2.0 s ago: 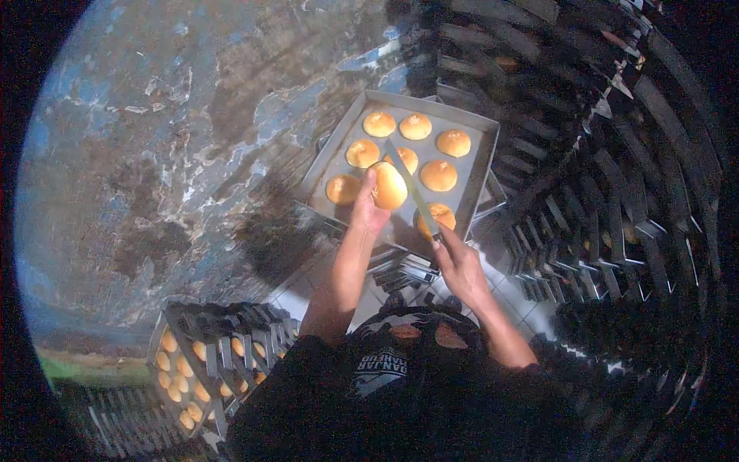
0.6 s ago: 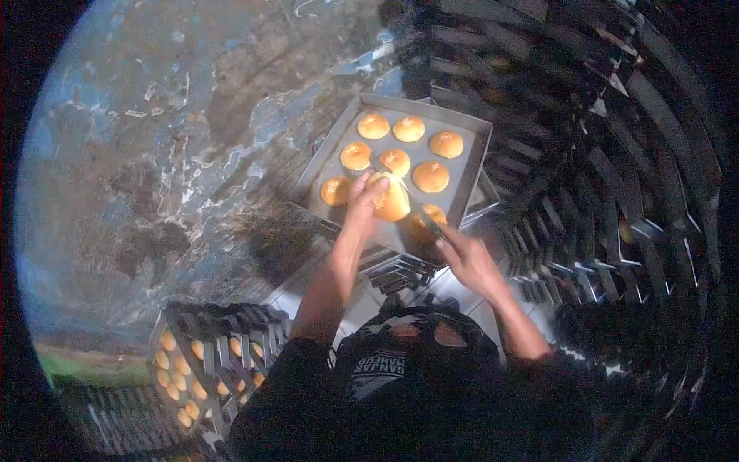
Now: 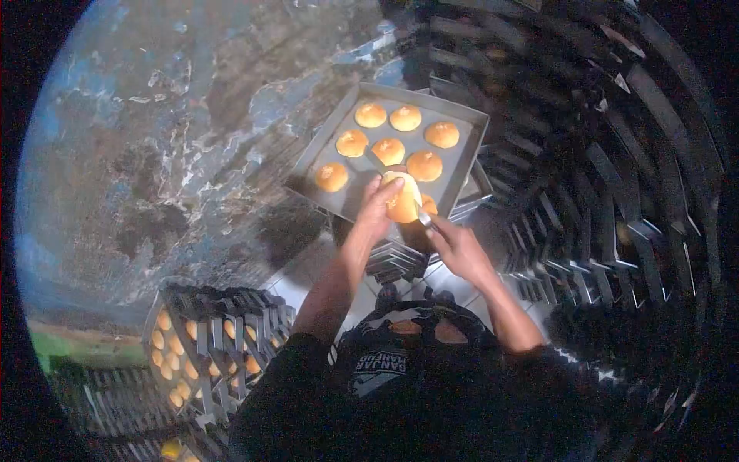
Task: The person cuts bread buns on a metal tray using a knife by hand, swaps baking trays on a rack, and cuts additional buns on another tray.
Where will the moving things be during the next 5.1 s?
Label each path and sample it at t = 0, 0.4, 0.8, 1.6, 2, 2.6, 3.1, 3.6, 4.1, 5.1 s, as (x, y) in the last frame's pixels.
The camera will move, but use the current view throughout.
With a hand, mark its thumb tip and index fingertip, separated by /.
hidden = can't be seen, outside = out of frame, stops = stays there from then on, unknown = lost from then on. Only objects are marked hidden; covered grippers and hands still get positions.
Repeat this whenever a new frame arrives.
long knife with black handle: (423, 215) (421, 223) (399, 220) (406, 211) (374, 176) (389, 180) (379, 170) (370, 196) (371, 207) (353, 202)
golden bread bun: (401, 196) (397, 197) (385, 193) (372, 203) stops
golden bread bun: (331, 177) (331, 177) (331, 177) (334, 179) (341, 172) (362, 174) (366, 180) (346, 185) (340, 187) (345, 180)
left hand: (400, 182)/(402, 170) (395, 181)/(396, 169) (373, 172)/(375, 167) (336, 172)/(325, 163) (342, 164)/(341, 157) (351, 156)/(359, 151) (359, 162)/(366, 154) (343, 166)/(349, 160) (338, 167)/(343, 161) (339, 164)/(340, 161)
right hand: (433, 234)/(431, 215) (433, 242)/(430, 223) (409, 239)/(407, 220) (419, 262)/(416, 257) (388, 215)/(386, 204) (406, 219)/(412, 203) (402, 209)/(407, 187) (393, 229)/(395, 212) (393, 239)/(394, 224) (358, 217)/(360, 202)

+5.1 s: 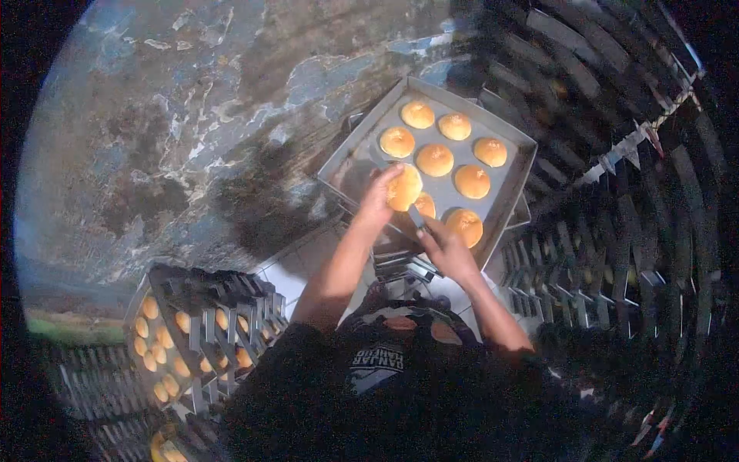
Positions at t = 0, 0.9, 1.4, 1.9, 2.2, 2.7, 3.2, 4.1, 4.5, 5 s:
long knife with black handle: (416, 216) (473, 238) (478, 198) (452, 181) (462, 187) (468, 173) (464, 202) (456, 210) (442, 203) (427, 194)
golden bread bun: (403, 187) (379, 180) stops
golden bread bun: (397, 142) (397, 142) (407, 146) (410, 149) (425, 161) (446, 177) (430, 177) (422, 174) (409, 164) (407, 152)
left hand: (399, 168)/(394, 163) (385, 136)/(375, 139) (419, 145)/(399, 130) (386, 129)/(402, 130) (407, 141)/(417, 140) (436, 159)/(440, 151) (429, 161)/(432, 152) (423, 158)/(425, 149) (409, 148)/(411, 140) (404, 138)/(404, 130)
right hand: (421, 234)/(421, 216) (495, 279)/(491, 282) (490, 243)/(485, 229) (468, 230)/(475, 207) (475, 238)/(479, 218) (481, 221)/(484, 198) (485, 236)/(485, 215) (475, 239)/(472, 220) (464, 241)/(462, 226) (442, 222)/(441, 210)

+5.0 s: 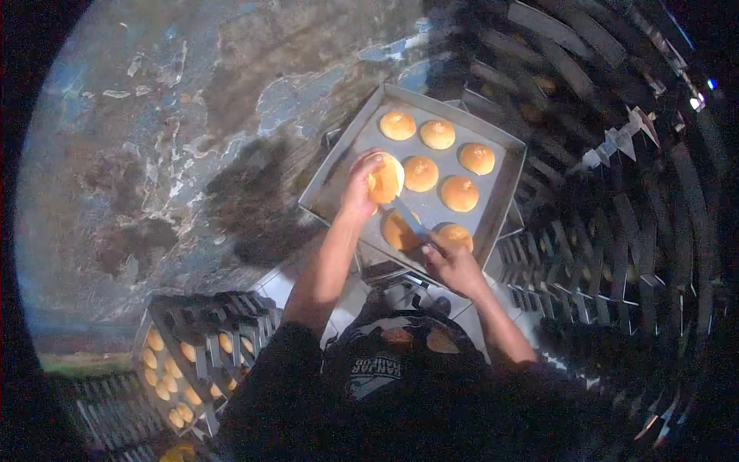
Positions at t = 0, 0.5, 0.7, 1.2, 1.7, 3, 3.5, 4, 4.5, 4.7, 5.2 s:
long knife with black handle: (410, 219) (457, 258) (482, 243) (517, 256) (503, 214) (505, 223) (505, 231) (497, 243) (490, 243) (486, 238) (490, 248)
golden bread bun: (385, 178) (365, 167) stops
golden bread bun: (458, 193) (458, 193) (458, 193) (469, 198) (467, 190) (478, 218) (476, 212) (467, 205) (471, 205) (474, 200) (477, 195)
left hand: (381, 161)/(381, 151) (358, 149)/(359, 146) (393, 145)/(386, 139) (473, 207)/(464, 175) (465, 177)/(462, 168) (488, 209)/(479, 190) (486, 203)/(479, 187) (476, 193)/(471, 177) (473, 189)/(467, 178) (468, 174)/(461, 167) (469, 169)/(467, 172)
right hand: (427, 249)/(426, 234) (474, 289)/(468, 278) (496, 291)/(491, 277) (520, 292)/(517, 277) (505, 259)/(507, 239) (517, 262)/(515, 243) (517, 268)/(515, 247) (509, 279)/(506, 260) (499, 269)/(497, 251) (494, 268)/(493, 251) (503, 290)/(499, 277)

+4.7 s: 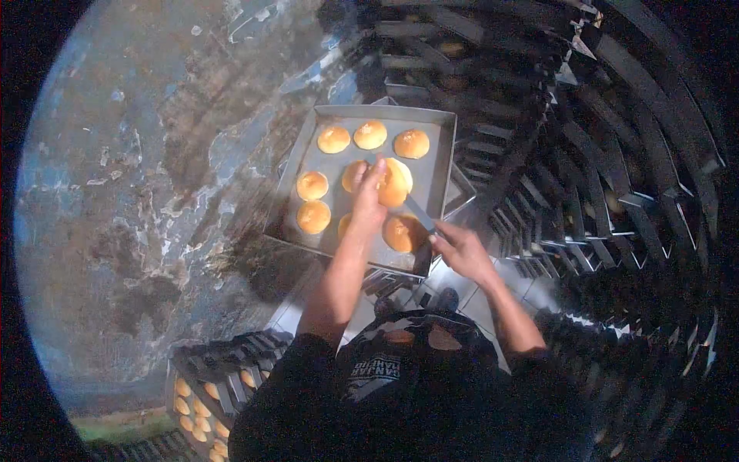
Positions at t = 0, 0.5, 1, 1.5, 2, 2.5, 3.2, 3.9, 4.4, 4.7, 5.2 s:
long knife with black handle: (419, 214) (430, 223) (460, 235) (420, 188) (390, 198) (390, 194) (404, 209) (406, 225) (402, 227) (395, 226) (381, 218)
golden bread bun: (394, 182) (405, 178) (414, 188) stops
golden bread bun: (352, 177) (352, 177) (362, 177) (363, 167) (350, 178) (362, 186) (377, 206) (384, 219) (373, 210) (378, 207) (369, 194)
left hand: (379, 161)/(377, 157) (389, 156)/(392, 159) (355, 164)/(336, 161) (362, 168)/(359, 157) (321, 168)/(342, 161) (338, 173)/(350, 167) (369, 188)/(368, 168) (380, 204)/(382, 180) (366, 192)/(365, 172) (370, 191)/(369, 176) (349, 176)/(355, 173)
right hand: (434, 240)/(433, 225) (454, 260)/(450, 249) (481, 274)/(474, 269) (437, 236)/(435, 220) (414, 245)/(417, 225) (415, 238)/(416, 216) (428, 244)/(425, 223) (429, 249)/(421, 232) (422, 249)/(416, 230) (405, 244)/(399, 230) (389, 237)/(387, 223)

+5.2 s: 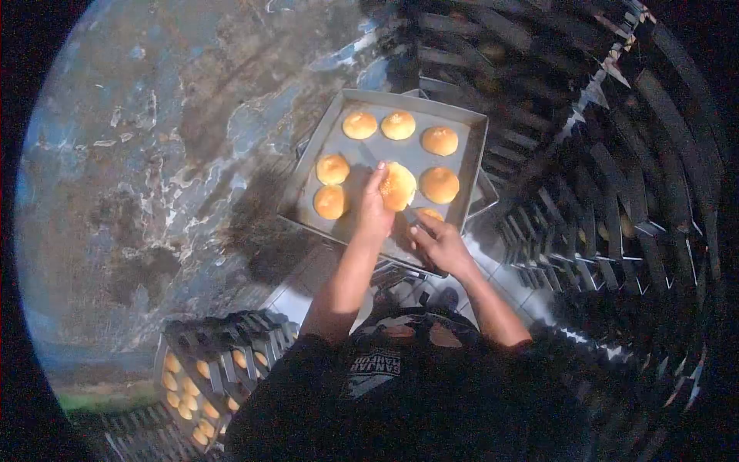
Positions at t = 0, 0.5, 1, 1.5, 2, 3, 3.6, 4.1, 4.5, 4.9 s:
long knife with black handle: (409, 213) (470, 238) (505, 255) (454, 185) (438, 192) (439, 199) (436, 218) (438, 214) (444, 206) (447, 194)
golden bread bun: (397, 186) (364, 176) stops
golden bread bun: (439, 140) (439, 140) (454, 137) (409, 150) (405, 166) (408, 182) (415, 192) (419, 185) (428, 175) (436, 163)
left hand: (380, 165)/(386, 163) (373, 139)/(367, 138) (469, 144)/(443, 127) (385, 135)/(401, 131) (385, 153)/(398, 145) (404, 170)/(405, 155) (412, 183)/(413, 167) (414, 172)/(417, 164) (411, 159)/(418, 157) (419, 151)/(433, 152)
right hand: (415, 233)/(413, 217) (489, 281)/(482, 273) (508, 288)/(502, 285) (465, 232)/(470, 205) (452, 245)/(456, 219) (452, 245)/(455, 220) (447, 256)/(449, 236) (445, 244)/(445, 223) (451, 226)/(452, 204) (452, 215)/(451, 198)

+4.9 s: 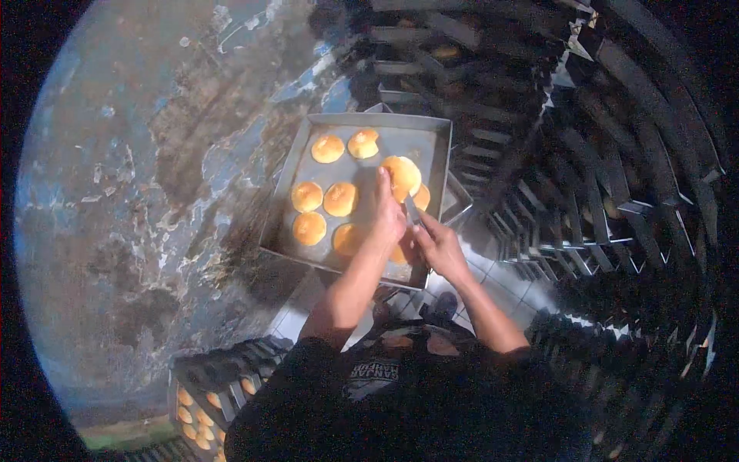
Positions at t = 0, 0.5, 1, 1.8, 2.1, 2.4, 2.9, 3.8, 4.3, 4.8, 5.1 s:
long knife with black handle: (411, 209) (479, 239) (460, 224) (385, 219) (392, 222) (404, 212) (404, 218) (409, 229) (410, 245) stops
golden bread bun: (401, 178) (418, 153) stops
golden bread bun: (363, 143) (368, 141) (379, 144) (351, 183) (365, 192) (362, 191) (374, 206) (373, 204) (374, 209) (391, 214) (378, 206)
left hand: (380, 170)/(396, 167) (362, 129)/(353, 131) (389, 152)/(368, 138) (324, 175)/(337, 168) (341, 182)/(353, 174) (336, 183)/(350, 174) (358, 195)/(364, 181) (364, 193)/(366, 180) (366, 197)/(370, 186) (385, 199)/(385, 191) (371, 193)/(374, 187)
right hand: (418, 230)/(417, 211) (484, 281)/(483, 269) (467, 269)/(467, 252) (409, 270)/(409, 243) (414, 274)/(417, 246) (423, 271)/(426, 244) (428, 274)/(429, 250) (434, 272)/(433, 249) (432, 282)/(431, 259) (425, 269)/(423, 248) (427, 278)/(425, 257)

